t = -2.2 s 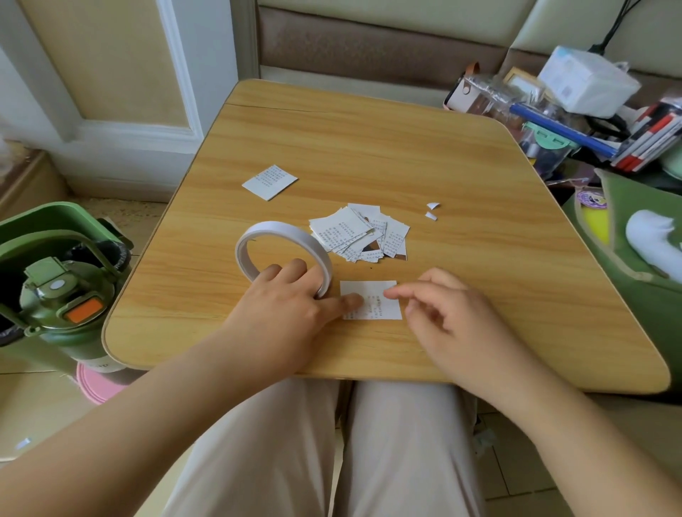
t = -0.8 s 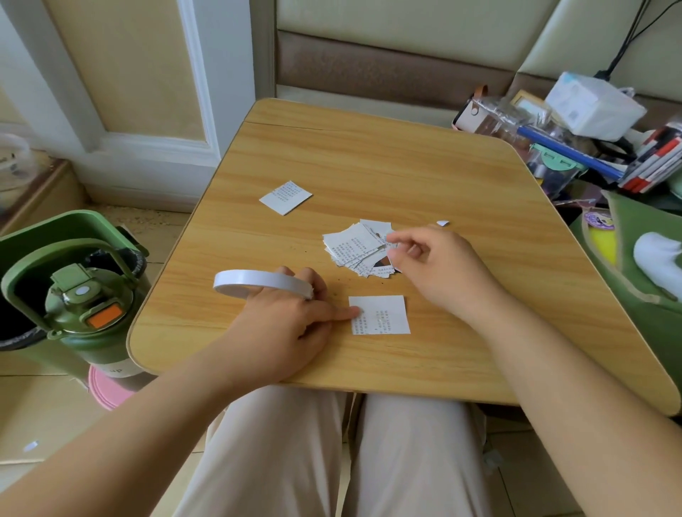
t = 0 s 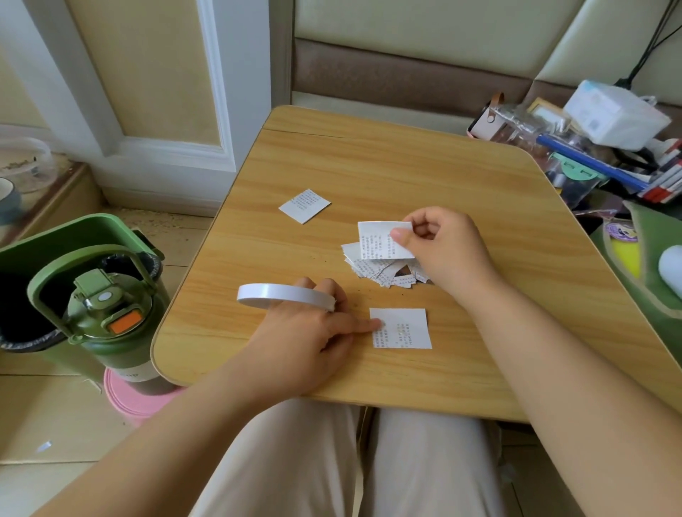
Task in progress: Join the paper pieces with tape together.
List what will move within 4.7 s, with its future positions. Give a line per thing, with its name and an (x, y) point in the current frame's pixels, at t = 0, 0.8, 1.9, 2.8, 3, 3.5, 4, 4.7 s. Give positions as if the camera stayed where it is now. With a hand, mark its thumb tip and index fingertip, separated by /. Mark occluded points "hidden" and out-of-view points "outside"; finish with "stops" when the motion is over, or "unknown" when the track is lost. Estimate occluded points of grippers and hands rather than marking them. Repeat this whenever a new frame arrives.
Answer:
white tape roll: (286, 296) (284, 305) (285, 307) (253, 296) (253, 277) (322, 267) (327, 270) (324, 256)
printed paper piece: (386, 240) (414, 326) (402, 331) (417, 314) (444, 308) (478, 307) (478, 308) (477, 301)
left hand: (348, 329)/(378, 323) (350, 330)/(374, 322) (350, 332)/(374, 325) (346, 312)/(374, 290) (375, 275)/(379, 286) (433, 278)/(433, 309) (435, 282)/(428, 317) (426, 264)/(433, 285)
right hand: (393, 228)/(396, 228) (414, 310)/(418, 315) (400, 310)/(413, 322) (429, 300)/(438, 314) (455, 287)/(467, 309) (482, 279)/(487, 293) (487, 286)/(490, 294) (504, 281)/(500, 286)

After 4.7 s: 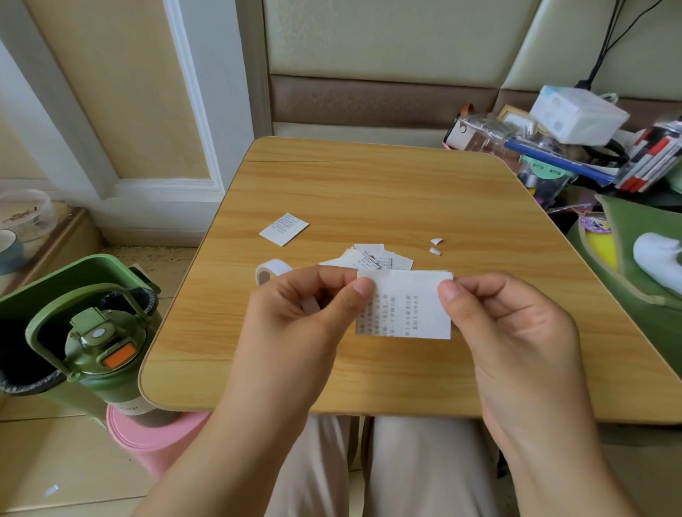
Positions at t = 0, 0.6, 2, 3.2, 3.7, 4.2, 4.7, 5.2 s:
white tape roll: (278, 276) (280, 276) (269, 203) (270, 209) (281, 201) (272, 211) (273, 223) (276, 214)
printed paper piece: (404, 304) (402, 301) (389, 218) (392, 226) (388, 239) (381, 263) (384, 257) (386, 264)
left hand: (372, 275)/(379, 294) (371, 274)/(380, 283) (357, 200)/(363, 206) (362, 212)/(363, 223) (379, 219)/(383, 226) (394, 230)/(392, 234) (376, 232)/(380, 242) (368, 224)/(369, 235)
right hand: (443, 284)/(438, 289) (439, 281)/(436, 283) (415, 192)/(428, 201) (417, 201)/(429, 210) (402, 212)/(418, 213) (382, 229)/(396, 234) (402, 233)/(414, 242) (396, 234)/(413, 236)

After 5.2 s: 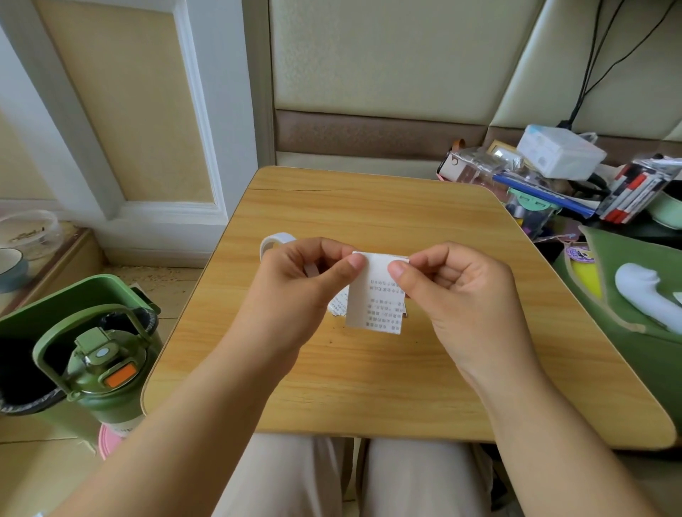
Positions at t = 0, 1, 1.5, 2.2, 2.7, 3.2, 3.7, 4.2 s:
white tape roll: (279, 245) (280, 260) (276, 258) (271, 271) (268, 260) (298, 228) (297, 214) (283, 227)
printed paper piece: (377, 292) (369, 291) (373, 300) (371, 296) (373, 281) (389, 256) (369, 238) (363, 253)
left hand: (362, 255)/(362, 265) (363, 265)/(365, 278) (359, 269)/(362, 278) (364, 266)/(360, 280) (359, 253)/(356, 266) (392, 241)/(385, 254) (363, 225)/(369, 236) (348, 239)/(340, 256)
right hand: (387, 265)/(402, 267) (381, 298)/(393, 303) (387, 289)/(400, 294) (394, 284)/(409, 290) (399, 262)/(418, 251) (401, 237)/(401, 253) (369, 232)/(361, 234) (372, 248)/(363, 260)

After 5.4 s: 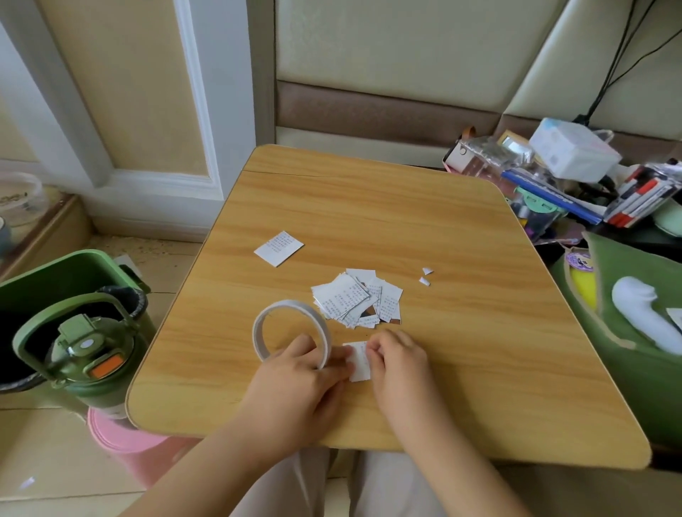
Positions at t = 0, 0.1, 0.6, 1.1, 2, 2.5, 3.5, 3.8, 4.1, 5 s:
white tape roll: (291, 335) (292, 335) (291, 334) (292, 334) (291, 333) (291, 333) (202, 269) (224, 276) (223, 298) (338, 316)
printed paper piece: (358, 361) (354, 361) (353, 359) (353, 361) (368, 364) (359, 361) (276, 269) stops
left hand: (340, 381)/(352, 375) (340, 381)/(352, 375) (340, 379)/(354, 375) (339, 379)/(349, 378) (338, 379)/(346, 380) (340, 378)/(345, 377) (265, 282)/(266, 256) (289, 285)/(290, 280) (288, 307)/(292, 300) (358, 339)/(347, 229)
right hand: (375, 348)/(369, 354) (369, 356)/(364, 360) (364, 356)/(360, 361) (362, 352)/(360, 362) (407, 345)/(403, 346) (371, 354)/(369, 365) (365, 334)/(365, 314) (321, 301)/(339, 272) (336, 304)/(334, 299) (349, 315)/(345, 278)

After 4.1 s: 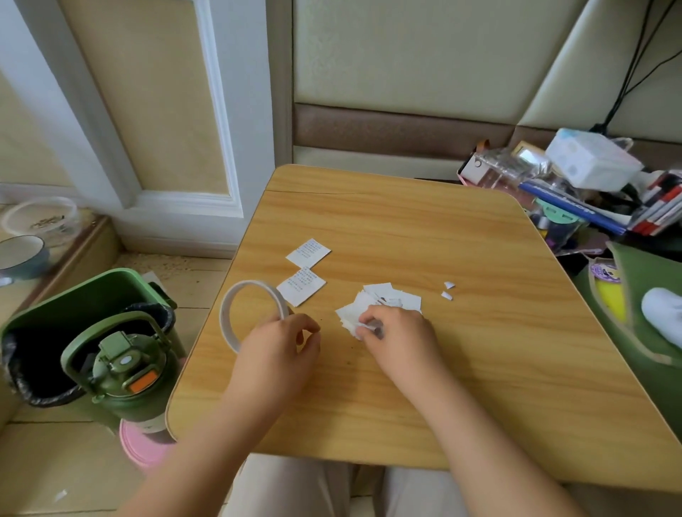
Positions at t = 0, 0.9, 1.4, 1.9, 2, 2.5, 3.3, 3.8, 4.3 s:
white tape roll: (254, 316) (368, 334) (376, 333) (381, 328) (384, 316) (396, 321) (388, 318) (395, 345) (406, 354)
left hand: (316, 324)/(318, 317) (388, 356)/(373, 249) unknown
right hand: (361, 320)/(358, 315) (380, 334)/(374, 297) (380, 350)/(383, 306) (380, 343)/(395, 344) (383, 340)/(401, 340) (405, 322)/(427, 296) (398, 321)/(397, 321) (389, 331)/(392, 330) (400, 322)/(395, 327)

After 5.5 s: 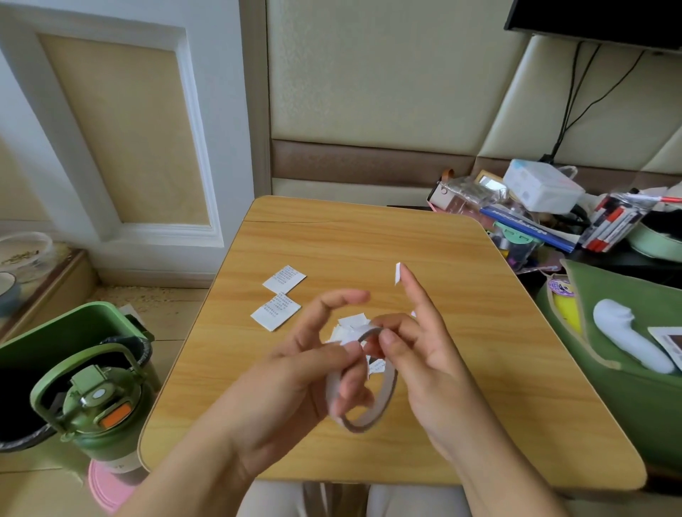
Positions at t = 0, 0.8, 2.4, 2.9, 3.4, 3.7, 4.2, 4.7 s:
white tape roll: (362, 379) (338, 379) (339, 343) (320, 323) (298, 301) (304, 305) (298, 295) (312, 306)
small strip of white tape: (397, 273) (371, 302) (385, 270) (402, 267) (407, 268) (404, 272) (411, 267) (404, 267)
left hand: (371, 352)/(381, 305) (338, 335)/(387, 313) (341, 273)/(387, 276) unknown
right hand: (377, 335)/(394, 267) (423, 330)/(389, 283) (411, 287)/(400, 281) (395, 284)/(397, 283) (406, 284)/(401, 282) (403, 278)/(399, 278) (404, 283)/(406, 285) (399, 277)/(399, 285)

